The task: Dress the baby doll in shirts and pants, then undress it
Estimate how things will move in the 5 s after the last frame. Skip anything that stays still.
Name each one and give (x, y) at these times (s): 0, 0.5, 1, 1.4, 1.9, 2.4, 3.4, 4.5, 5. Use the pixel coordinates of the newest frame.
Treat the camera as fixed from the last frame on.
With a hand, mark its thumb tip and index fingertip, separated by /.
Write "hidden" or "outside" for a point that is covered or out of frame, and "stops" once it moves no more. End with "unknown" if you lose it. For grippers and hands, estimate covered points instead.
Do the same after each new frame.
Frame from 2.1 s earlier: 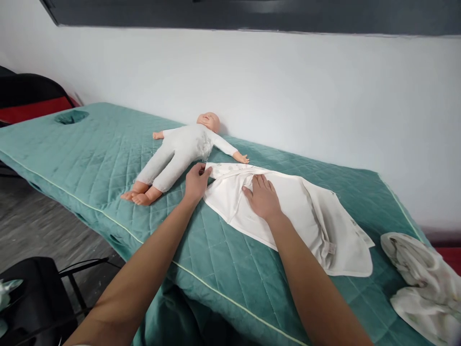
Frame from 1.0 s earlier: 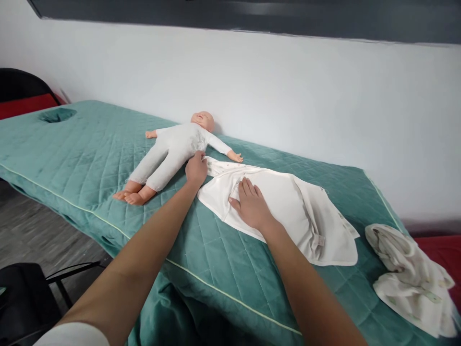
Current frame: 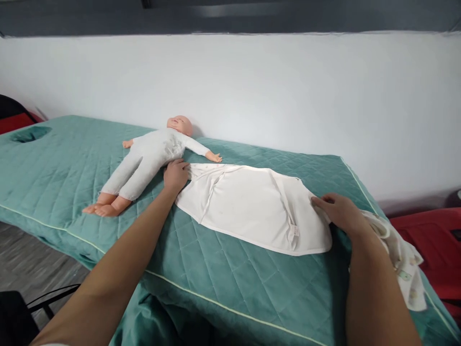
left hand: (185, 167)/(190, 165) (187, 168)/(191, 165) (189, 170)/(188, 166) (183, 168)/(186, 164) (236, 221)/(233, 228) (228, 215)/(224, 223) (213, 193)/(213, 180) (218, 166)/(223, 160) (215, 163)/(219, 155)
right hand: (313, 197)/(319, 206) (336, 189)/(338, 183) (331, 194)/(342, 189) (327, 185)/(333, 177) (246, 193)/(261, 181) (252, 189)/(266, 179) (237, 247)/(247, 220) (256, 185)/(272, 177) (259, 187)/(273, 174)

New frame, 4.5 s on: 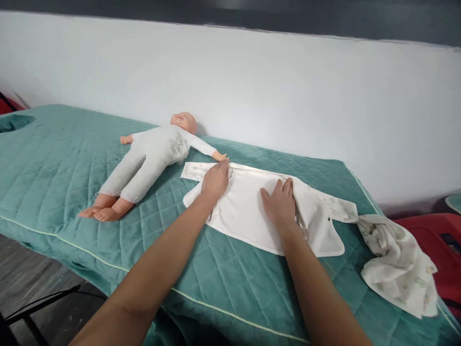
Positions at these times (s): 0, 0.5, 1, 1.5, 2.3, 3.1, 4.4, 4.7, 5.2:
white patterned baby shirt: (256, 207) (256, 206) (255, 206) (254, 206) (258, 206) (258, 206) (256, 195) stops
left hand: (226, 168)/(230, 161) (224, 164)/(227, 156) (224, 166)/(228, 162) (230, 173)/(237, 166) (245, 181)/(240, 165) (244, 180)/(241, 176) (276, 221)/(275, 222) (278, 224)/(278, 228) (275, 228)/(278, 233)
right hand: (265, 189)/(280, 181) (269, 190)/(282, 178) (271, 192)/(284, 178) (269, 192)/(275, 183) (270, 192)/(282, 180) (273, 193)/(276, 183) (258, 194)/(269, 185) stops

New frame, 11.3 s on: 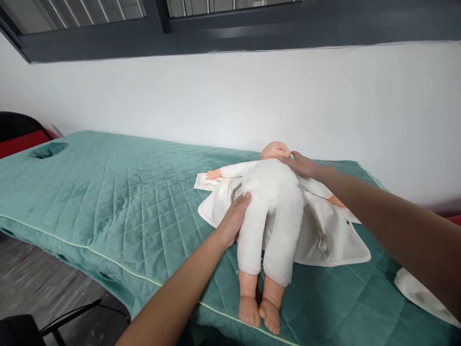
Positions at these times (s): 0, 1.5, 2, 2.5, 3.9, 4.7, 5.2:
baby doll: (272, 197) (298, 208) (300, 211) (298, 215) (288, 207) (278, 204) (276, 202)
white patterned baby shirt: (310, 229) (250, 210) (251, 211) (249, 214) (250, 211) (271, 199) (269, 197)
left hand: (251, 192)/(259, 195) (225, 179)/(224, 179) (217, 180)/(214, 176) (221, 182)/(223, 179) (233, 186)/(230, 185) (284, 175)/(283, 178) (286, 219)/(291, 219)
right hand: (277, 156)/(288, 155) (251, 178)/(255, 172) (248, 182)/(254, 179) (248, 185)/(255, 182) (323, 185)/(322, 184) (295, 187)/(298, 179) (297, 187)/(299, 179)

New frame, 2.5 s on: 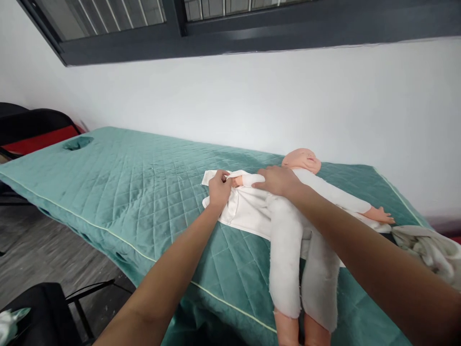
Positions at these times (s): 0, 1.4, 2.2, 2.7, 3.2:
baby doll: (303, 216) (300, 209) (289, 205) (287, 204) (280, 205)
white patterned baby shirt: (254, 211) (254, 208) (275, 198) (273, 195) (270, 199)
left hand: (228, 179)/(230, 177) (239, 184)/(236, 182) (290, 175)/(290, 179) (288, 217)/(293, 218) (260, 222)/(257, 233)
right hand: (254, 183)/(261, 181) (331, 188)/(330, 187) (301, 188)/(306, 181) stops

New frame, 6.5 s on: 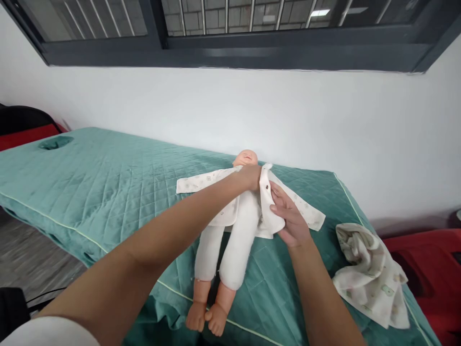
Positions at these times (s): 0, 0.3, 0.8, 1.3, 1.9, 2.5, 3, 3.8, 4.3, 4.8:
white patterned baby shirt: (265, 202) (244, 201) (238, 199) (234, 197) (234, 197) (233, 201) (239, 198) (247, 187) stops
left hand: (263, 185)/(263, 182) (267, 178)/(266, 171) (234, 166)/(242, 161) (205, 209)/(210, 205) (205, 226)/(208, 223) (197, 226)/(199, 229) (210, 186)/(219, 190) (215, 165)/(222, 165) (188, 164)/(192, 163) (189, 167)/(187, 164)
right hand: (270, 202)/(264, 180) (253, 211)/(248, 187) (261, 215)/(252, 200) (264, 201)/(269, 193) (252, 236)/(264, 224) (263, 246)/(269, 235) (267, 196)/(256, 195) (278, 179)/(269, 177) (311, 189)/(311, 182) (301, 181)/(311, 176)

